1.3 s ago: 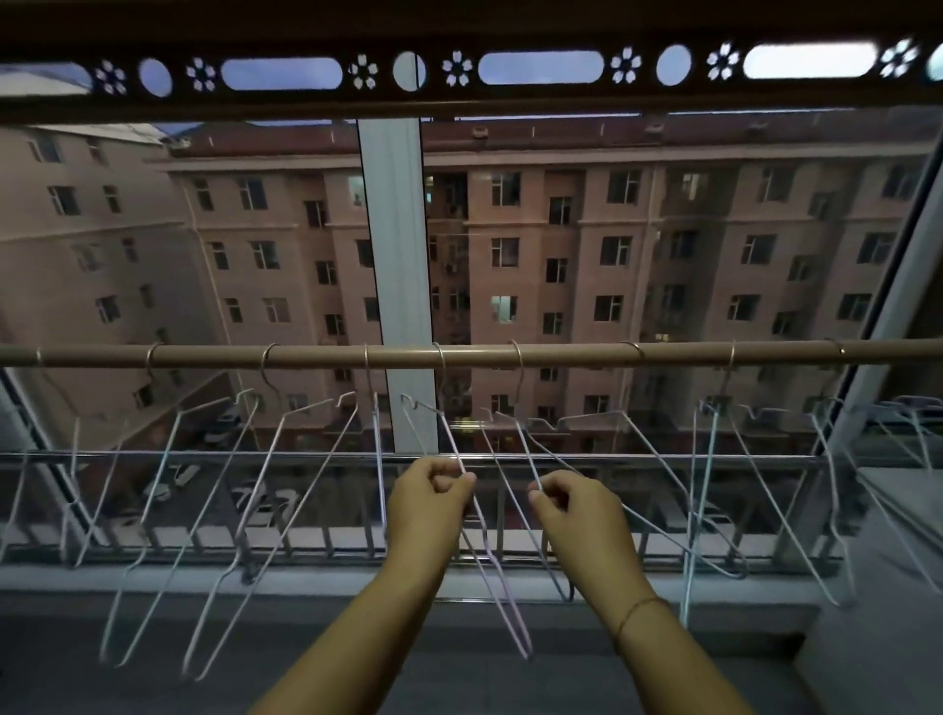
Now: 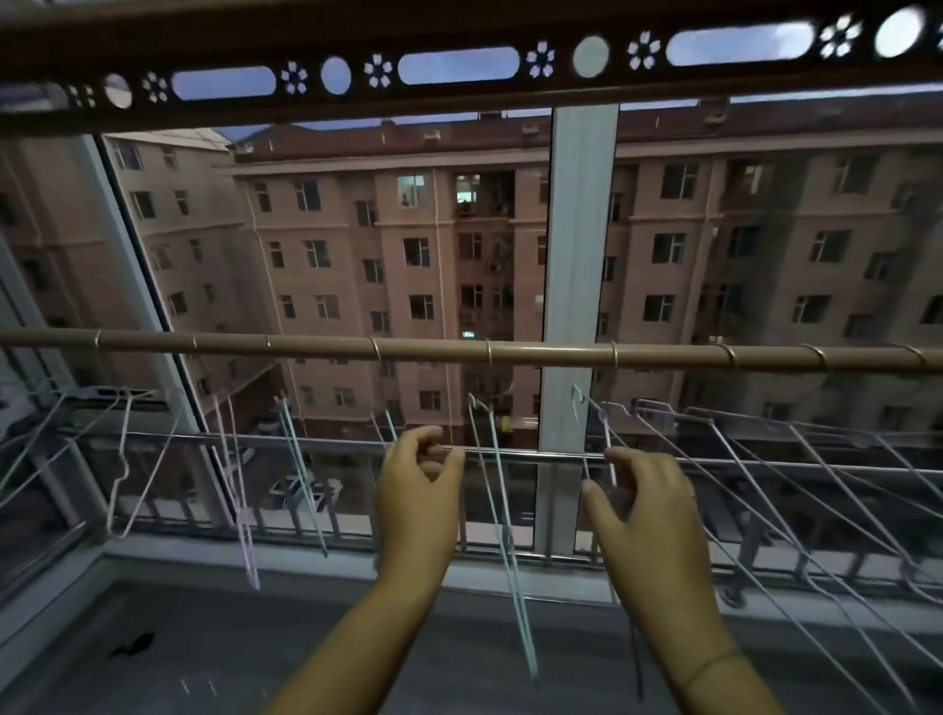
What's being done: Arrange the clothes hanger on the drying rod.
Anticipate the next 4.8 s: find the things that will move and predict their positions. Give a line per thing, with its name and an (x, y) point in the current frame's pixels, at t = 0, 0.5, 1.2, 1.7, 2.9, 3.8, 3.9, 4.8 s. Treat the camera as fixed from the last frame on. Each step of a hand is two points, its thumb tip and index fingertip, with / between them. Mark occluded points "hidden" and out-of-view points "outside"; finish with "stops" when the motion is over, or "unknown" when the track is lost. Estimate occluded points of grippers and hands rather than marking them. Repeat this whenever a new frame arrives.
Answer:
light blue wire hanger: (301, 472) (301, 472) (24, 429) (94, 453) (286, 463) (286, 463) (286, 463) hidden
pale wire hanger: (389, 442) (389, 442) (389, 442) (151, 454) (60, 446) hidden hidden hidden
left hand: (454, 443)/(442, 426) (326, 449)/(308, 431) (20, 413)/(9, 393) (27, 410)/(50, 411) outside outside outside outside
right hand: (587, 477)/(603, 445) (417, 507)/(423, 473) (92, 459)/(125, 430) (108, 437)/(107, 443) outside outside outside outside

